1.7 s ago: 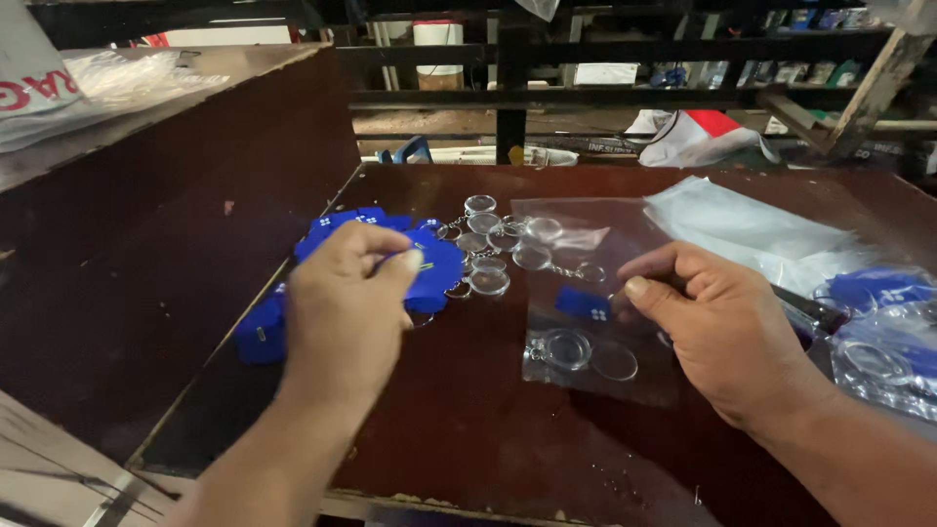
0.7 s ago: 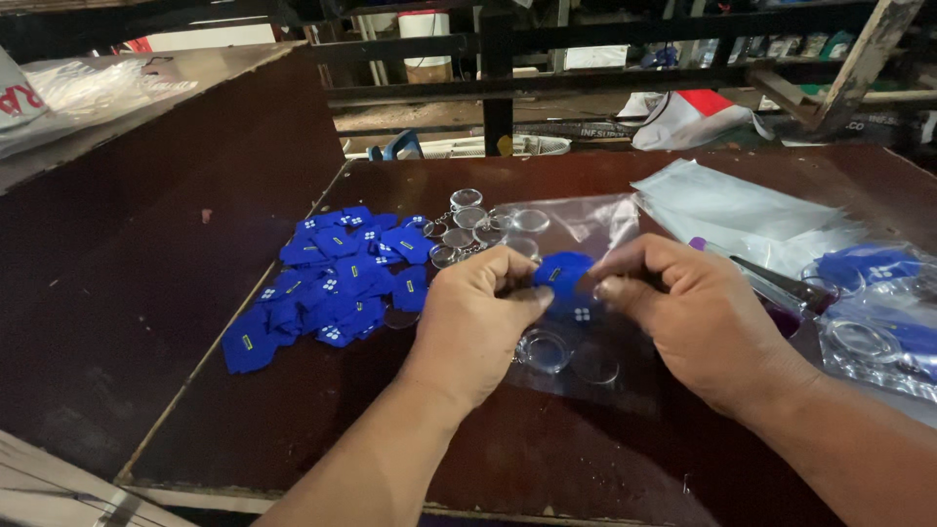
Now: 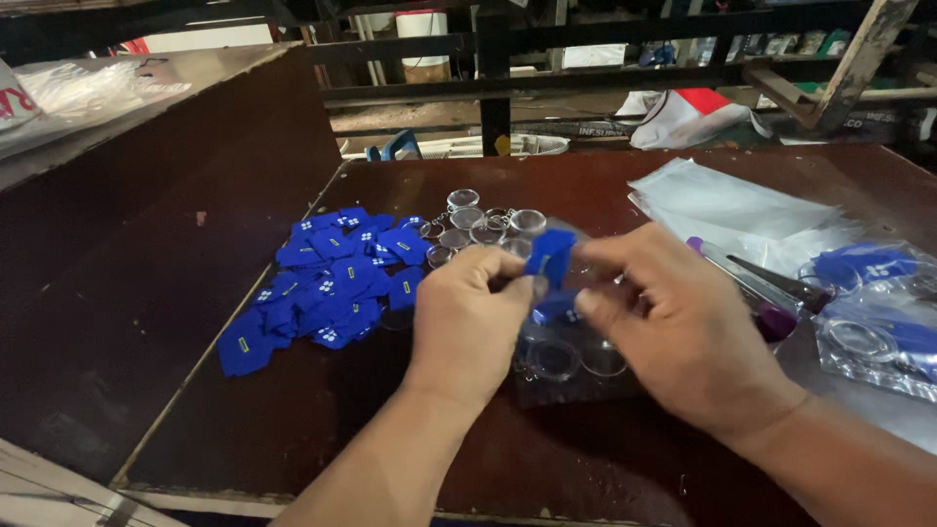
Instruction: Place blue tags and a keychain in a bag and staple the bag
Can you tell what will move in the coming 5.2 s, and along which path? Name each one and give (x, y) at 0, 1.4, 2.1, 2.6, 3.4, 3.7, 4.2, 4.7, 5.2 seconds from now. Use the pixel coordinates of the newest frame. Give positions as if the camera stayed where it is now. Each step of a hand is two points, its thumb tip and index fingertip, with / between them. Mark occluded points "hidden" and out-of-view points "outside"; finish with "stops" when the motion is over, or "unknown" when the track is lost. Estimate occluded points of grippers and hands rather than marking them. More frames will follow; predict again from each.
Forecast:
clear plastic bag: (574, 315) (561, 325) (572, 292) (572, 328) (572, 330) (572, 335) (566, 332) (562, 325) (563, 326)
blue tag with yellow label: (550, 256) (571, 331) (593, 234) (592, 277) (643, 175) (584, 187) (580, 213) stops
left hand: (539, 285)/(535, 287) (528, 298)/(533, 228) (558, 252)/(553, 234) (517, 263)/(521, 264) (520, 271)/(525, 289) (528, 274)/(531, 294) (527, 264)/(523, 299) (517, 267)/(524, 269) (519, 264)/(528, 276)
right hand: (585, 304)/(578, 259) (580, 322)/(573, 331) (606, 226)/(590, 229) (608, 267)/(593, 277) (664, 185)/(670, 187) (615, 198)/(608, 197) (612, 216)/(607, 219) stops

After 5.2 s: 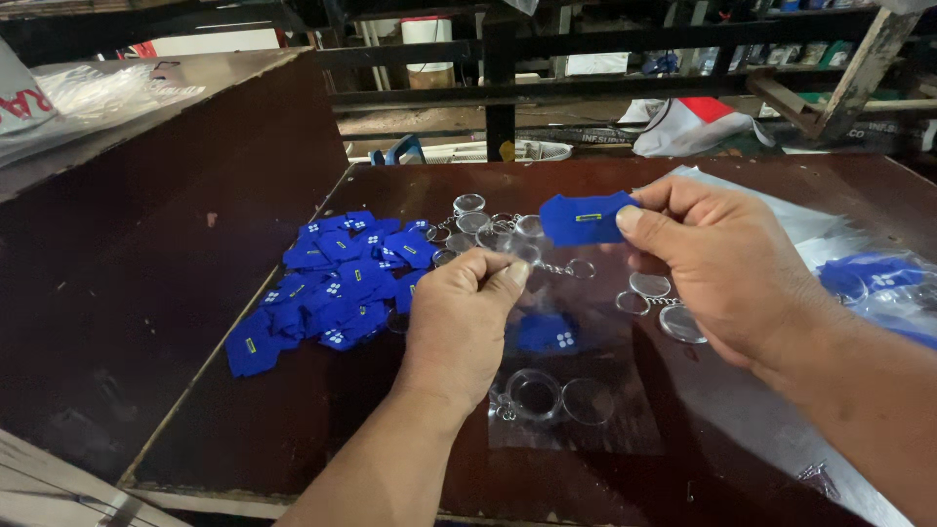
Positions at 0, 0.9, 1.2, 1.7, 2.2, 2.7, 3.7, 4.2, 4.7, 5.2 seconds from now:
clear plastic bag: (568, 329) (568, 329) (572, 328) (575, 313) (584, 261) (584, 261) (584, 285) (584, 290) (588, 281) (582, 282)
blue tag with yellow label: (589, 218) (582, 208) (579, 232) (575, 216) (602, 168) (546, 181) (528, 242) (562, 230) (552, 201) (534, 199)
left hand: (525, 267)/(534, 279) (527, 267)/(533, 273) (526, 267)/(533, 273) (521, 257)/(525, 262) (543, 286)/(543, 279) (521, 285)/(525, 262) (520, 277)/(516, 242) (529, 296)/(542, 279) (550, 279)/(551, 279) (547, 212)/(554, 242)
right hand: (621, 218)/(612, 221) (617, 220)/(612, 214) (639, 202)/(605, 205) (616, 239)/(611, 243) (643, 188)/(639, 190) (644, 184)/(631, 188) (611, 225)/(603, 231) (613, 219)/(602, 212) (607, 213)/(606, 224) (609, 202)/(589, 209)

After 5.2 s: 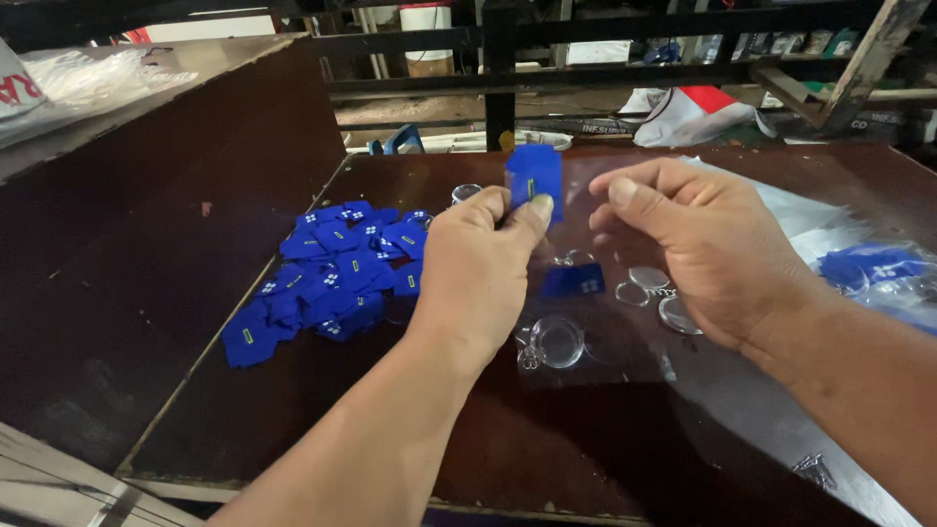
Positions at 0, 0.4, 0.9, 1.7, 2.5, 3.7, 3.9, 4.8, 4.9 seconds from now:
clear plastic bag: (583, 271) (585, 245) (590, 256) (587, 257) (591, 258) (574, 240) (590, 236) (586, 283) (587, 280)
blue tag with yellow label: (534, 186) (547, 159) (541, 182) (552, 213) (577, 251) (541, 258) (570, 246) (560, 318) (564, 313)
left hand: (548, 199)/(555, 230) (551, 249)/(554, 262) (565, 251)/(555, 253) (551, 242)/(551, 257) (546, 263)/(543, 271) (551, 276)/(543, 248) (552, 268)/(545, 257) (548, 280)/(551, 283) (544, 290)/(552, 266)
right hand: (611, 190)/(590, 196) (627, 172)/(618, 194) (615, 190)/(615, 194) (612, 209)/(614, 207) (614, 215)/(615, 214) (626, 239)/(605, 224) (635, 206)/(624, 213) (617, 261)/(614, 238) (613, 257)/(610, 235)

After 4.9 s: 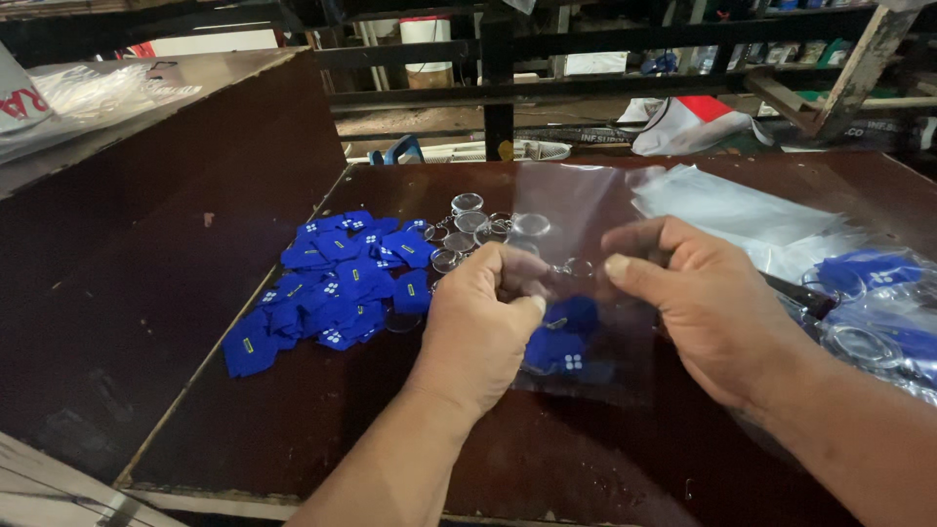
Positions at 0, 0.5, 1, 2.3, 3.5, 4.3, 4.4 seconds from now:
clear plastic bag: (583, 290) (580, 283) (583, 284) (558, 312) (599, 358) (591, 378) (591, 378)
blue tag with yellow label: (561, 322) (574, 326) (569, 323) (558, 335) (584, 369) (579, 383) (580, 385)
left hand: (541, 300)/(549, 276) (539, 273)/(546, 302) (553, 288)/(547, 284) (530, 279)/(538, 270) (572, 309)/(567, 325) (579, 321)/(571, 336) (577, 326)/(568, 342)
right hand: (608, 267)/(605, 245) (623, 265)/(609, 267) (614, 282)/(607, 285) (601, 301)/(569, 248) (609, 267)/(601, 290) (633, 239)/(604, 256) (608, 267)/(605, 275)

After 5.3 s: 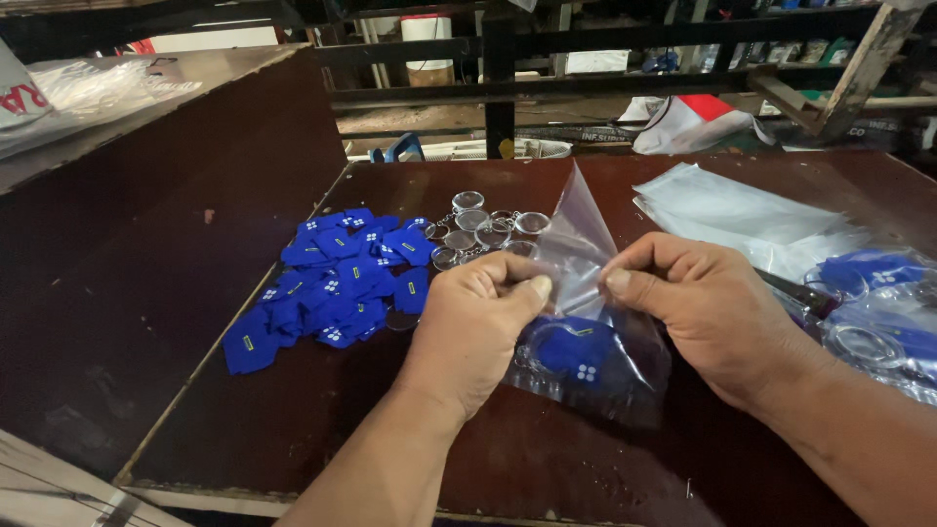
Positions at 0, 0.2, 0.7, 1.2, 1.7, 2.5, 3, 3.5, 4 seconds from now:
clear plastic bag: (589, 310) (593, 311) (590, 318) (584, 322) (587, 350) (600, 354) (595, 357) (590, 375) (569, 347)
blue tag with yellow label: (577, 334) (581, 335) (580, 334) (575, 339) (579, 335) (581, 349) (576, 364) (572, 376) (554, 340)
left hand: (549, 283)/(561, 285) (549, 285)/(558, 295) (551, 294)/(556, 297) (553, 294)/(565, 274) (552, 290)/(572, 269) (549, 305)/(585, 292) (572, 278)/(572, 296) (568, 304)/(555, 329) (537, 273)/(527, 306)
right hand: (605, 279)/(601, 285) (608, 280)/(605, 285) (603, 282)/(602, 289) (600, 290)/(582, 275) (610, 279)/(598, 273) (639, 266)/(613, 290) (606, 315)/(597, 268) (593, 320)/(574, 283) (588, 296)/(592, 327)

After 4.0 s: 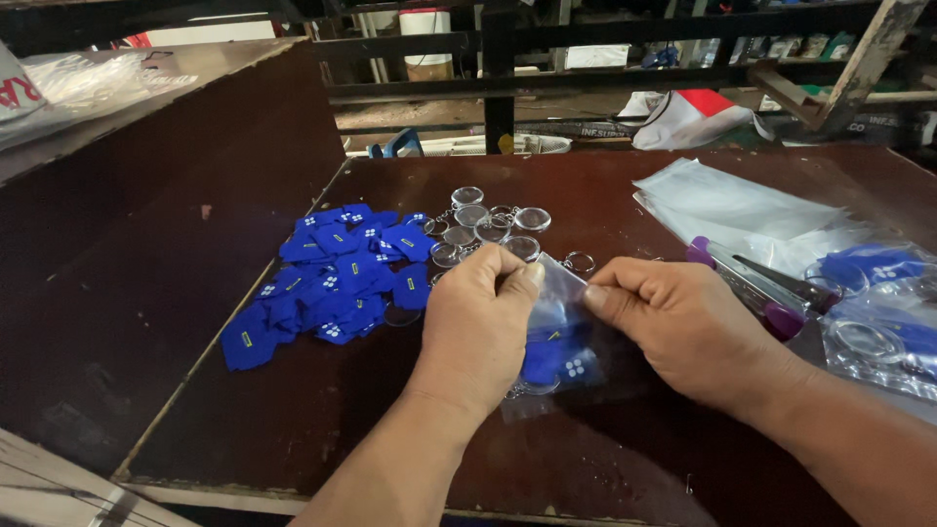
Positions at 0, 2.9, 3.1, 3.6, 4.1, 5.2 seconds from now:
clear plastic bag: (568, 344) (563, 303) (558, 310) (552, 304) (561, 330) (586, 359)
blue tag with yellow label: (553, 337) (538, 309) (534, 314) (531, 307) (544, 337) (562, 350)
left hand: (535, 269)/(526, 302) (519, 273)/(529, 278) (516, 271)/(523, 288) (508, 266)/(512, 286) (540, 288)/(544, 304) (540, 310)/(568, 296)

